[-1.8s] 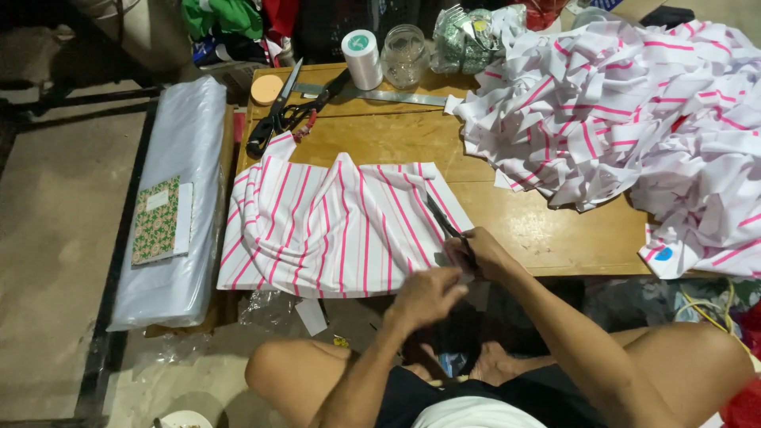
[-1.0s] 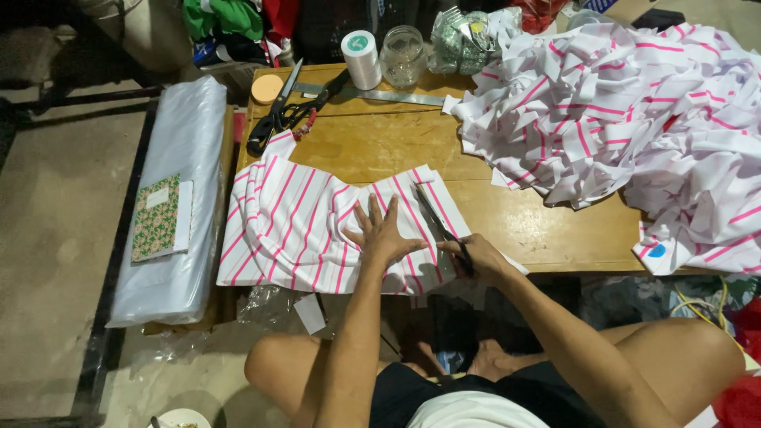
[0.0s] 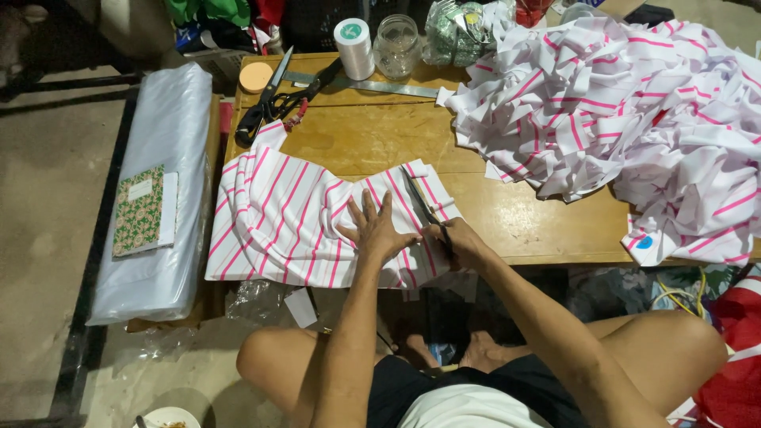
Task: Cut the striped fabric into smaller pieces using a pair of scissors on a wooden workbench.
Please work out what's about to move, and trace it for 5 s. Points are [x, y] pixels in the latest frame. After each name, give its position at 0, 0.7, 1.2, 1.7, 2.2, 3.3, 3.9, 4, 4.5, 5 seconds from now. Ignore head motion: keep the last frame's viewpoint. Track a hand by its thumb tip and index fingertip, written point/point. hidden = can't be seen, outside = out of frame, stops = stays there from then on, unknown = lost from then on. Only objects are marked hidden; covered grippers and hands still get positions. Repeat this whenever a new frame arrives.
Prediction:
black-handled tailor scissors: [433, 220] [430, 215] [486, 185] [467, 213] [470, 209] [478, 196] stops
short pink-striped fabric strip: hidden [453, 224] [453, 224] [453, 224] [453, 224] [469, 190] hidden hidden hidden hidden
left hand: [421, 239]/[387, 192] [417, 240]/[387, 195] [403, 219]/[372, 183] [367, 165]/[340, 151] [350, 162]/[339, 151] [410, 165]/[411, 161] [483, 137]/[483, 112] [428, 177]/[423, 157] [386, 199]/[364, 171] [369, 174]/[342, 149]
right hand: [418, 228]/[433, 244] [421, 224]/[430, 235] [495, 222]/[504, 215] [501, 235]/[497, 229] [501, 239]/[496, 226] [499, 222]/[503, 222] [495, 230]/[504, 221] [495, 228]/[503, 220] [496, 233]/[503, 223] [498, 236]/[506, 228]

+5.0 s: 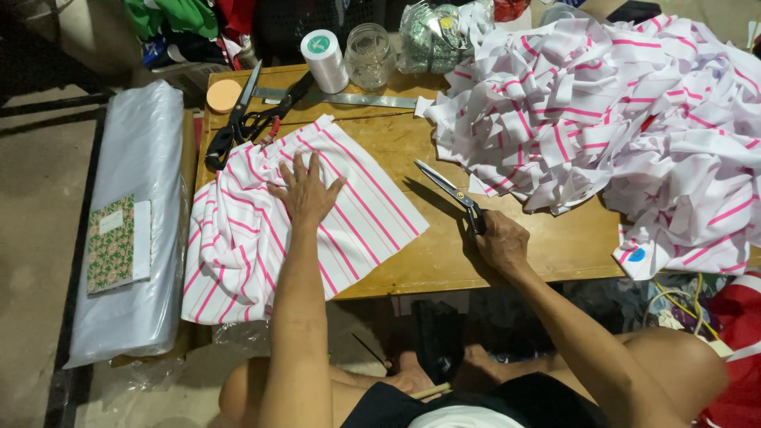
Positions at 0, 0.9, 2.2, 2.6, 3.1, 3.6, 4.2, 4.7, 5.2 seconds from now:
black-handled tailor scissors: [460, 197] [456, 241] [443, 266] [445, 267] [434, 258] [429, 254] [421, 248] [414, 236] [408, 226]
white fabric with pink stripes: [297, 221] [294, 217] [289, 215] [288, 216] [286, 215] [284, 215] [283, 214] stops
left hand: [342, 179]/[315, 154] [394, 237]/[372, 210] [394, 233]/[372, 208] [395, 235]/[372, 209] [397, 238]/[373, 211] [398, 242]/[374, 213] stops
right hand: [478, 232]/[485, 225] [452, 263]/[466, 277] [440, 281]/[453, 293] [443, 286]/[458, 298] [425, 275]/[442, 286] [422, 274]/[437, 284] [416, 268]/[432, 280] [410, 251]/[423, 263] [402, 241]/[415, 251]

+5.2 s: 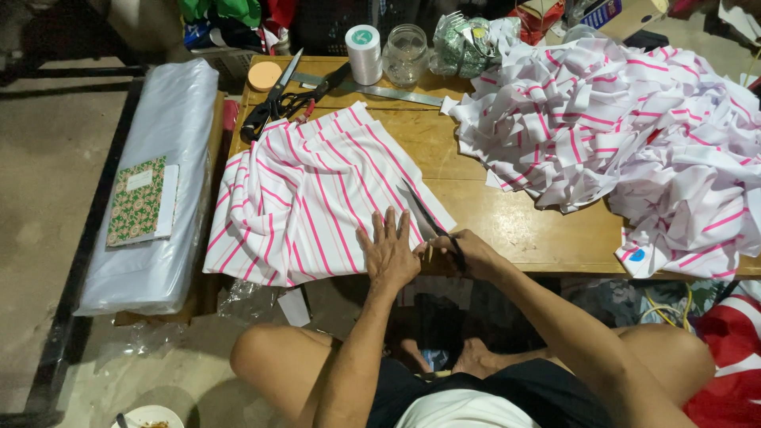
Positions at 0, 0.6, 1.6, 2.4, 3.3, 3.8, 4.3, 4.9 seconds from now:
black-handled tailor scissors: [436, 228] [429, 217] [421, 210] [419, 203] [455, 249] [454, 248] [450, 246] [443, 236]
white fabric with pink stripes: [316, 200] [316, 200] [317, 202] [320, 201] [342, 204] stops
left hand: [425, 245]/[406, 212] [415, 254]/[408, 214] [418, 259]/[409, 219] [422, 255]/[409, 235] [423, 226]/[410, 201] [423, 232]/[399, 198] stops
right hand: [430, 242]/[440, 254] [422, 227]/[434, 243] [413, 221]/[424, 231] [412, 211]/[422, 224] [449, 265]/[461, 280] [443, 263]/[456, 281] [440, 261]/[453, 275] [437, 249]/[449, 264]

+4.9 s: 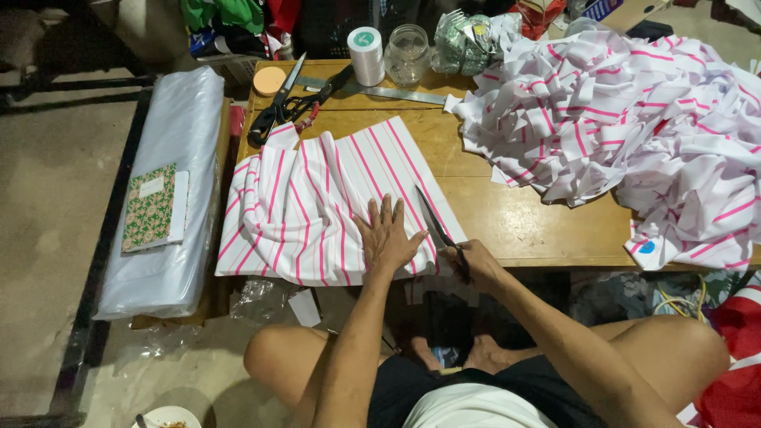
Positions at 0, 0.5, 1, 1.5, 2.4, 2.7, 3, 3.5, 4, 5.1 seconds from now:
black-handled tailor scissors: [444, 237] [439, 226] [437, 223] [439, 230] [436, 222] [434, 217] [433, 217] [429, 208] [425, 199] [419, 183]
left hand: [424, 232]/[400, 201] [423, 234]/[399, 202] [426, 232]/[400, 201] [425, 234]/[401, 202] [427, 234]/[401, 202] [423, 238]/[401, 202] [423, 238]/[402, 202] [413, 242]/[403, 202] [414, 247]/[401, 204] [421, 241]/[401, 206]
right hand: [438, 250]/[451, 264] [432, 238]/[447, 252] [423, 232]/[437, 247] [433, 245]/[443, 258] [427, 229]/[440, 246] [421, 222]/[432, 237] [425, 226]/[434, 239] [422, 217]/[432, 230] [415, 203]/[424, 219] [407, 191]/[419, 204]

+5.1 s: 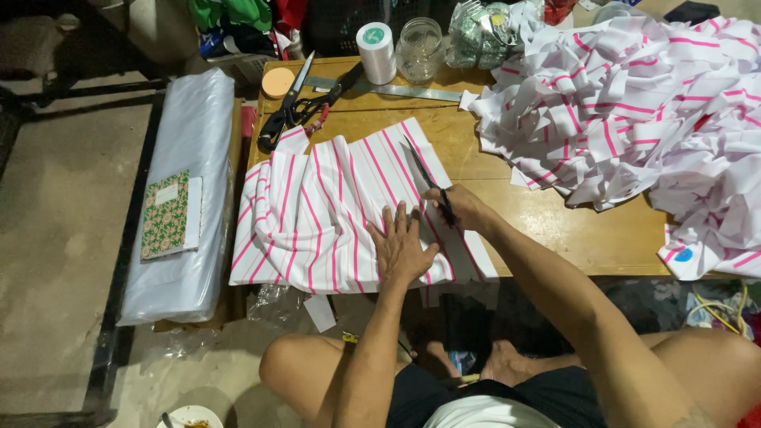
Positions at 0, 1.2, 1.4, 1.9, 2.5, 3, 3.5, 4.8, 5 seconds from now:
black-handled tailor scissors: [434, 185] [423, 168] [421, 168] [420, 167] [494, 199] [514, 211] stops
white fabric with pink stripes: [351, 214] [348, 211] [347, 211] [348, 213] [348, 219] [327, 230] [325, 230] [334, 230] [348, 230]
long pink-striped fabric strip: [463, 229] [463, 229] [463, 229] [463, 229] [463, 229] [463, 229] [472, 241] hidden hidden
left hand: [437, 247]/[416, 210] [441, 243]/[414, 213] [441, 243]/[414, 210] [441, 244]/[415, 212] [424, 231]/[401, 199] [398, 209]/[383, 188] [472, 262]/[474, 234] [425, 243]/[401, 209] [467, 243]/[443, 210]
right hand: [422, 195]/[434, 207] [414, 178]/[426, 188] [414, 179]/[424, 187] [409, 173]/[421, 183] [495, 228]/[503, 224] [524, 247]/[533, 241] stops

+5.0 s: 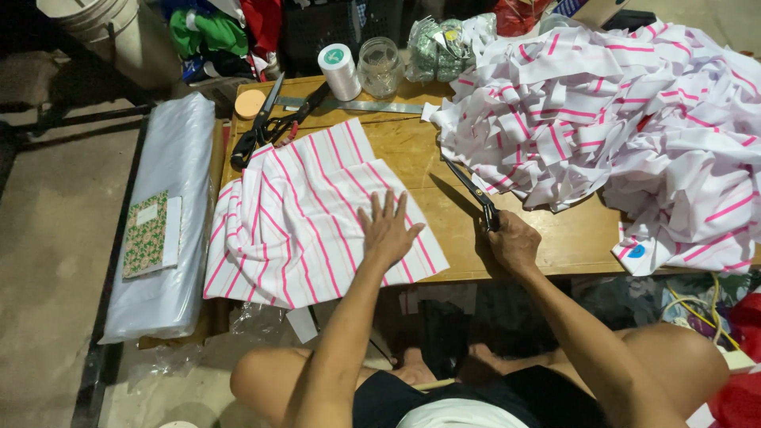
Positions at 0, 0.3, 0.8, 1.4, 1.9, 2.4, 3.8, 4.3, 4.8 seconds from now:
black-handled tailor scissors: [480, 196] [481, 195] [484, 203] [480, 198] [482, 198] [458, 292] [457, 279] [447, 265] [442, 258]
white fabric with pink stripes: [316, 219] [324, 214] [318, 219] [312, 210] [309, 205] stops
left hand: [424, 224]/[404, 195] [425, 208]/[410, 181] [348, 181]/[327, 164] [337, 168]/[317, 152] [397, 231]/[377, 207] [401, 232]/[383, 206] [408, 240]/[388, 214] [409, 243]/[390, 215] [413, 246]/[391, 216]
right hand: [490, 233]/[499, 226] [490, 232]/[500, 225] [493, 241]/[500, 233] [492, 235]/[498, 228] [480, 223]/[492, 226] [458, 316]/[467, 335] [446, 295]/[460, 309] [436, 280]/[452, 294] [434, 271]/[449, 286]

